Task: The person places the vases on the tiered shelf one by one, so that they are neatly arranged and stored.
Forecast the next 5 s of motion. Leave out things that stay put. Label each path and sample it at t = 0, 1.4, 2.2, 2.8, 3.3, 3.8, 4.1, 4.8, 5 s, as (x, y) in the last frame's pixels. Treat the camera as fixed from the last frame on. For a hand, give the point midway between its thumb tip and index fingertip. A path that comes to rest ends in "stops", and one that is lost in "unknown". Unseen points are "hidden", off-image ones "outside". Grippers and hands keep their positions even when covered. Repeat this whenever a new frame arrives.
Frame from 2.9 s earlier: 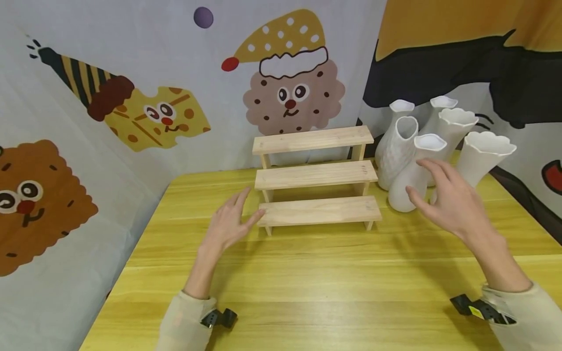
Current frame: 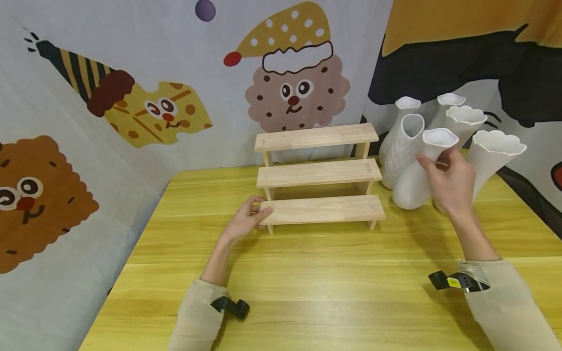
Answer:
white narrow-necked bulbous vase: (420, 172) (405, 165) (362, 171) (333, 168) (316, 171) (299, 175) (291, 176) (281, 181) (279, 183)
right hand: (429, 153) (414, 142) (365, 153) (333, 151) (313, 154) (295, 156) (285, 158) (272, 161) (270, 163)

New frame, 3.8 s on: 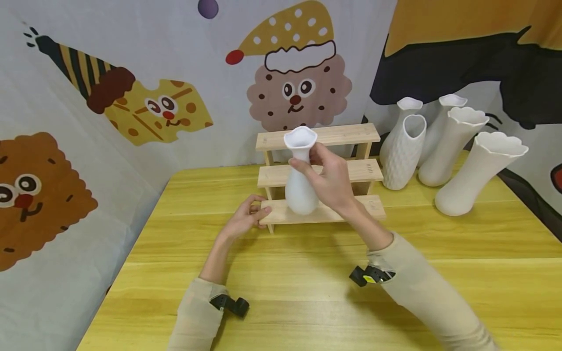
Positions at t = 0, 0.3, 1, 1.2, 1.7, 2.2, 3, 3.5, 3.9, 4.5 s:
white narrow-necked bulbous vase: (301, 175) (292, 176) (282, 180) stops
right hand: (297, 156) (287, 157) (274, 161) (272, 163) (273, 163) (274, 162) (289, 156) (303, 156) (314, 154) (345, 150)

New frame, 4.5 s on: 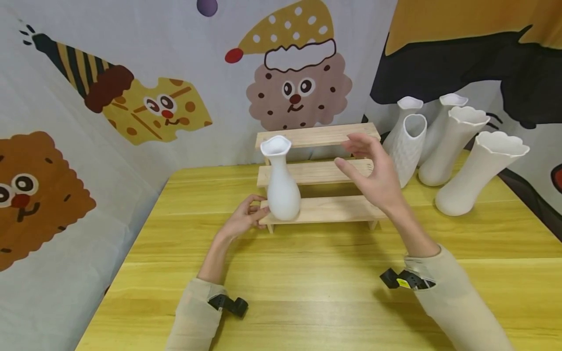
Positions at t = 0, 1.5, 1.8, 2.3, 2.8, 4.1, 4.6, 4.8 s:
right hand: (346, 149) (455, 124) (478, 121) (516, 118) (522, 126) (502, 144) stops

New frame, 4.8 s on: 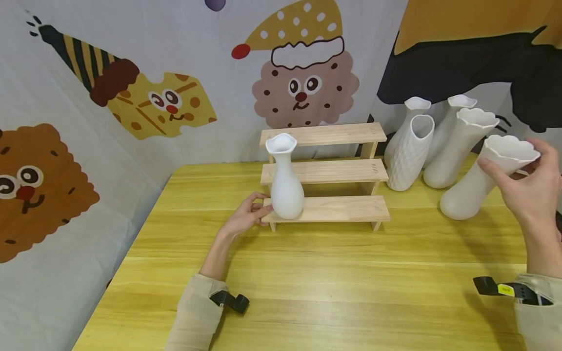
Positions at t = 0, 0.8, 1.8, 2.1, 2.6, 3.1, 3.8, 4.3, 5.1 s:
white vase with wide scalloped rim: (483, 178) (479, 177) (450, 167) (430, 166) (400, 168) (373, 170) (361, 171) stops
right hand: (513, 148) (513, 144) (476, 132) (451, 131) (414, 136) (384, 142) (368, 143) (370, 141) (422, 125)

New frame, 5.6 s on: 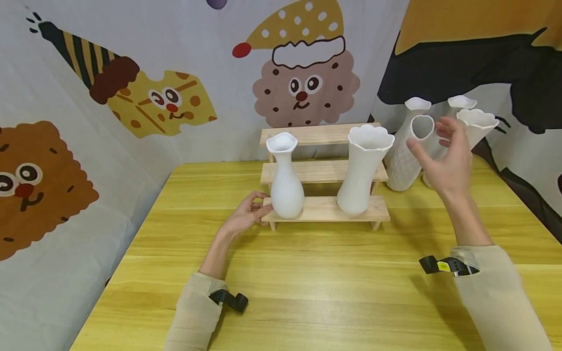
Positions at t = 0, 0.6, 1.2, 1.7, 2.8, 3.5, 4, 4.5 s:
white textured vase with slanted mouth: (407, 156) (407, 156) (409, 156) (413, 149) (410, 57) (318, 89) (303, 108) (296, 119)
right hand: (429, 128) (424, 130) (420, 133) (426, 126) (445, 10) (322, 56) (305, 78) (293, 91)

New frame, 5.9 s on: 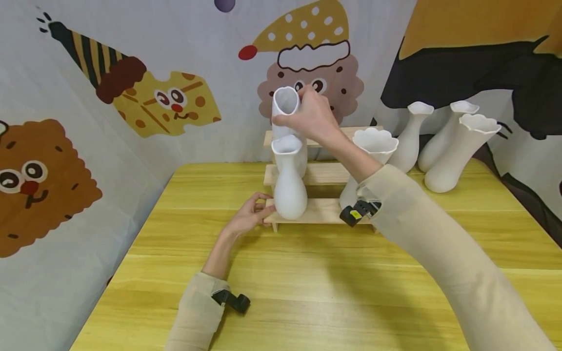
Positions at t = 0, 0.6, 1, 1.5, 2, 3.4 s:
right hand: (287, 107) (292, 89) (322, 63) (410, 66) (489, 94) (489, 118)

